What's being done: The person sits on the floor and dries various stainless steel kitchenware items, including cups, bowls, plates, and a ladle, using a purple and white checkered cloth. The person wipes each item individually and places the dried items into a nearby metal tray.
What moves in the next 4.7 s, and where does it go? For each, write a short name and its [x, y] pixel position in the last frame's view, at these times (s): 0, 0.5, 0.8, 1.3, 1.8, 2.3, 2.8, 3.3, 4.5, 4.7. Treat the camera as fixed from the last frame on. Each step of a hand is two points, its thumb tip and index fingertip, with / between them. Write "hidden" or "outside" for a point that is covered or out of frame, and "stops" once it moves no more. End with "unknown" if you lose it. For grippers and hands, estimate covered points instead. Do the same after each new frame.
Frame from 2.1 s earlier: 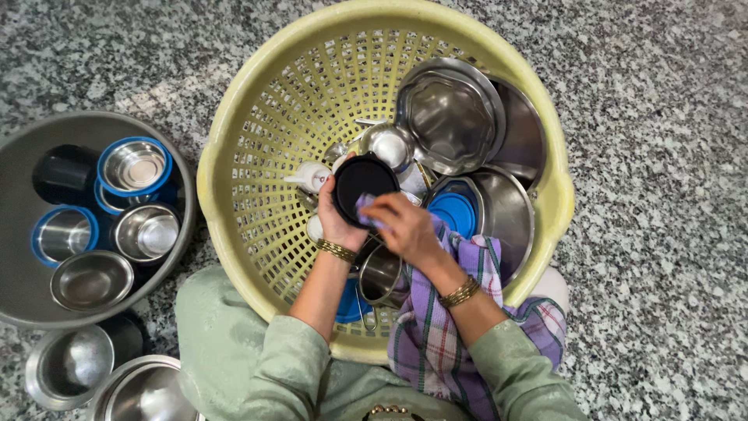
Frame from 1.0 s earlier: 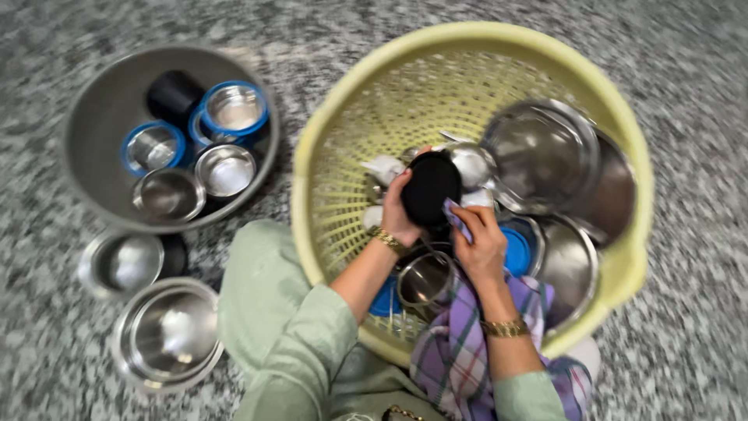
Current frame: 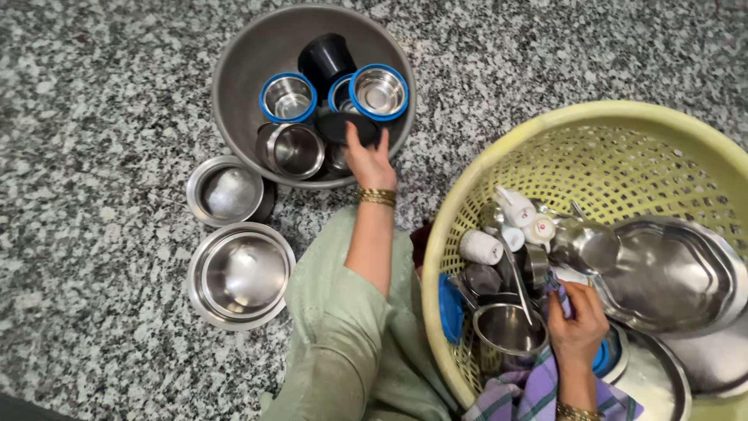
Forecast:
round black lid: [348, 129] [346, 98] stops
purple checkered cloth: [538, 386] [521, 400] [532, 395] [552, 375] [550, 389] [548, 386] [548, 387] [554, 385] [552, 420] [548, 418]
steel ladle: [515, 276] [515, 276] [515, 276] [515, 276] [515, 276] [515, 276] [496, 256] [521, 256] [624, 280] [630, 281]
yellow plastic basket: [608, 281] [608, 281] [607, 261] [611, 263] [600, 286] stops
left hand: [348, 126]/[353, 121] [506, 174]/[504, 137] [534, 365]/[538, 332] outside/[517, 358] [560, 322]/[515, 315] [478, 228]/[470, 209] [475, 205]/[460, 178] [484, 171]/[487, 161] [595, 235]/[612, 237] [599, 236]/[614, 239]
right hand: [555, 291]/[563, 281] [545, 279]/[553, 270] [582, 269]/[595, 264] [647, 267]/[653, 262] [653, 260]/[659, 255] [647, 261]/[644, 265] [647, 265]/[649, 262] [666, 268]/[671, 270] [569, 278]/[596, 253] [568, 278]/[587, 257]

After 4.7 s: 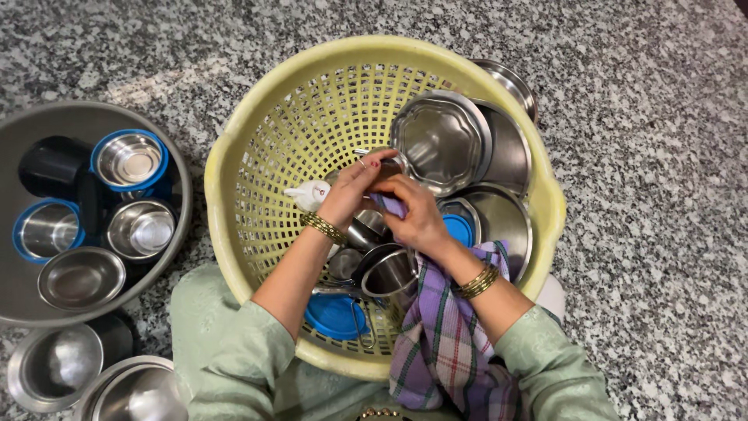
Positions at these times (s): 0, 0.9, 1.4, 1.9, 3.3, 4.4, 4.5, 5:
purple checkered cloth: [439, 327] [443, 300] [444, 327] [447, 314] [441, 308] [446, 284] [446, 284] [440, 325]
steel ladle: [376, 196] [382, 187] [382, 220] [414, 204] [393, 168] [378, 157] [371, 148] [423, 183]
left hand: [376, 163]/[393, 155] [336, 146]/[338, 149] [386, 189]/[398, 178] [403, 198]/[417, 188] [336, 152]/[344, 140] [305, 136]/[335, 136] [302, 135]/[328, 133] [386, 182]/[401, 161]
right hand: [384, 210]/[379, 186] [437, 157]/[433, 153] [382, 200]/[375, 173] [446, 155]/[413, 156] [397, 189]/[400, 182] [468, 153]/[473, 146] [474, 149]/[481, 142] [394, 195]/[391, 184]

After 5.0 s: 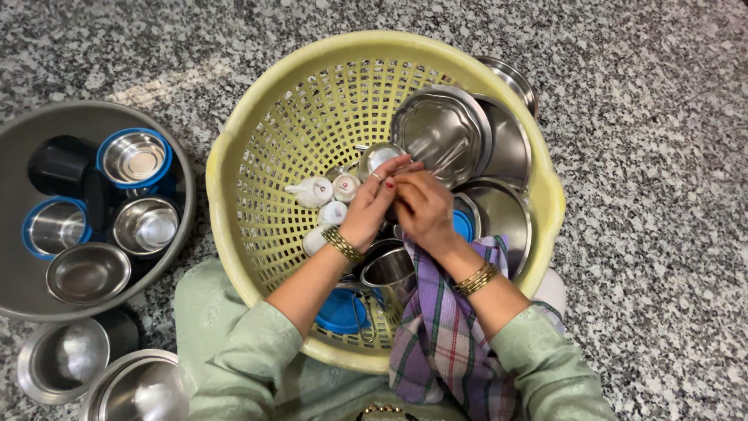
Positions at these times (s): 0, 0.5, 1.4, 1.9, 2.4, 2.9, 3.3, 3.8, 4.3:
purple checkered cloth: [442, 322] [441, 322] [451, 288] [448, 305] [447, 304] [449, 297] [448, 298] [455, 283] [446, 302]
steel ladle: [423, 178] [391, 193] [408, 170] [413, 162] [410, 159] [412, 165] [405, 163] [404, 162] [406, 176]
left hand: [388, 178]/[404, 157] [372, 167]/[394, 155] [374, 182]/[384, 140] [369, 175]/[375, 132] [367, 173]/[372, 132] [364, 173]/[375, 131] [344, 153]/[365, 129] [332, 143]/[368, 158] [381, 181]/[388, 163]
right hand: [397, 191]/[394, 181] [395, 191]/[385, 177] [452, 158]/[442, 137] [413, 180]/[403, 166] [411, 183]/[398, 166] [444, 164]/[434, 143] [438, 161]/[430, 141] [484, 154]/[475, 141] [422, 177]/[417, 166]

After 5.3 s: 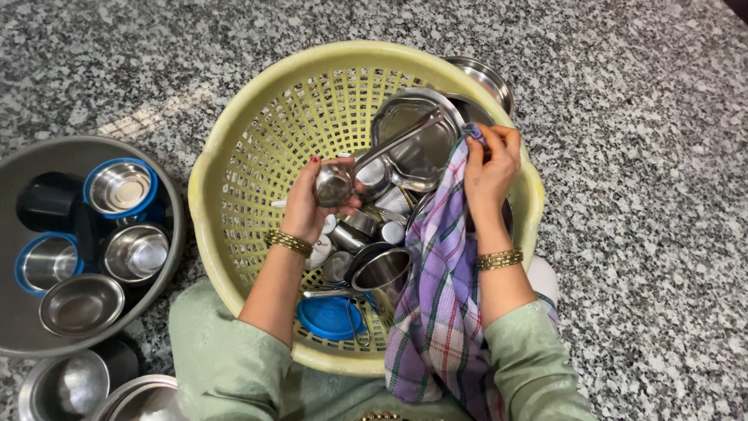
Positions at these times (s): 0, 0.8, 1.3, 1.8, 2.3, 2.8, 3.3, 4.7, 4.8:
purple checkered cloth: [442, 278] [439, 279] [440, 278] [439, 318] [439, 317] [439, 316] [438, 320] [445, 309] [444, 311]
steel ladle: [374, 154] [381, 172] [377, 148] [376, 157] [369, 143] [376, 161] [381, 174] [387, 183] [388, 178]
left hand: [316, 158]/[353, 164] [329, 168]/[369, 175] [323, 163]/[364, 163] [331, 176]/[366, 170] [321, 166]/[355, 154] [348, 181]/[363, 192] [327, 175]/[371, 178] [368, 190]/[381, 184] [368, 193]/[379, 185]
right hand: [472, 139]/[477, 127] [461, 149]/[454, 135] [466, 138]/[472, 129] [357, 215]/[350, 199] [364, 213]/[361, 194] [377, 206]/[367, 185] [354, 229]/[355, 204] [407, 166]/[392, 145] [383, 190]/[374, 160]

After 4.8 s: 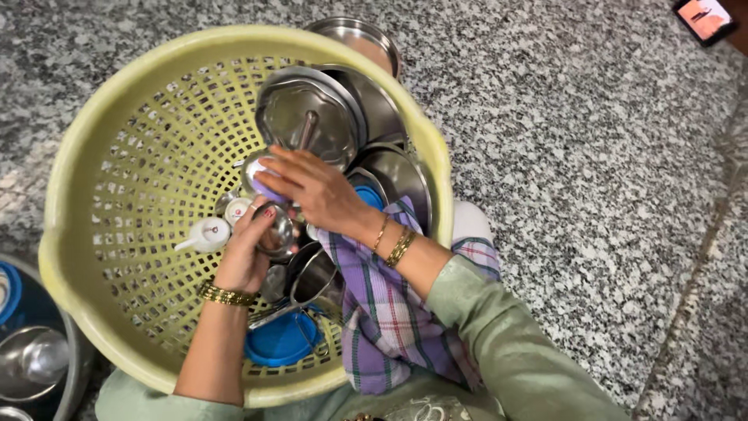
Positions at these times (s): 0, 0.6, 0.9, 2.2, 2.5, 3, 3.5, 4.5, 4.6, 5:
purple checkered cloth: [386, 304] [390, 298] [393, 305] [393, 295] [388, 296] [385, 278] [393, 283] [378, 259] [379, 263] [388, 263]
steel ladle: [288, 187] [288, 191] [275, 184] [124, 187] [7, 241] outside [35, 339] outside stops
left hand: [269, 210]/[282, 196] [253, 214]/[278, 190] [239, 205]/[254, 196] [131, 245]/[131, 168] [19, 295]/[11, 212] outside [3, 335]/[6, 357] [253, 204]/[240, 180] [316, 226]/[295, 229] [320, 242]/[312, 236]
right hand: [286, 202]/[260, 175] [324, 166]/[290, 132] [275, 205]/[243, 188] [318, 206]/[280, 205] [315, 220]/[277, 225] [327, 222]/[287, 228] [326, 216]/[289, 222] [326, 147]/[311, 133] stops

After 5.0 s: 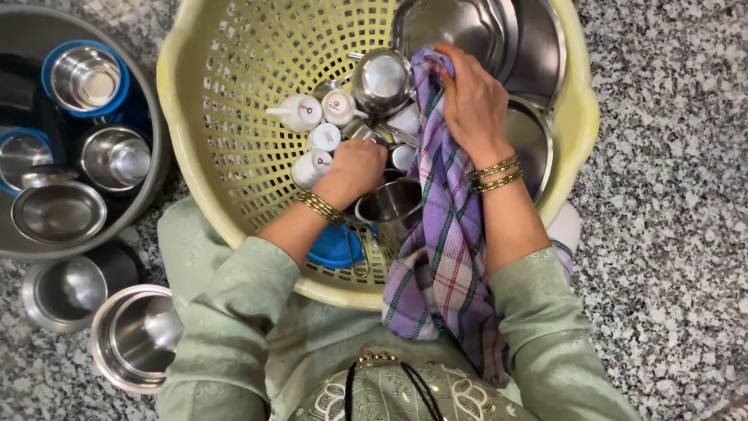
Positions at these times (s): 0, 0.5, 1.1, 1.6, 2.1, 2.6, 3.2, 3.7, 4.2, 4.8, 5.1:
purple checkered cloth: [448, 222] [448, 222] [448, 206] [424, 238] [427, 241] [438, 241] [427, 226] [435, 236] [437, 241] [436, 236] [436, 225]
tall steel cup: [390, 209] [389, 208] [382, 107] [375, 123] [365, 119] [365, 100] [366, 117] [378, 113] [365, 101] [362, 98] [377, 103]
left hand: [379, 170]/[374, 160] [402, 219]/[384, 209] [342, 77]/[359, 81] [357, 101]/[358, 119] [326, 82]/[364, 89] [360, 111]/[377, 106] [341, 90]/[356, 99] [331, 106]/[363, 100] [341, 105]/[366, 93] [334, 96]/[357, 82] [328, 86]/[323, 56]
right hand: [444, 69]/[440, 47] [455, 63]/[456, 47] [546, 40]/[521, 20] [359, 162]/[381, 74] [351, 169]/[363, 94] [367, 166]/[387, 80] [410, 105]/[405, 82] [442, 117]/[435, 61] [354, 171]/[435, 80] [393, 137]/[427, 71] [448, 89]/[442, 75]

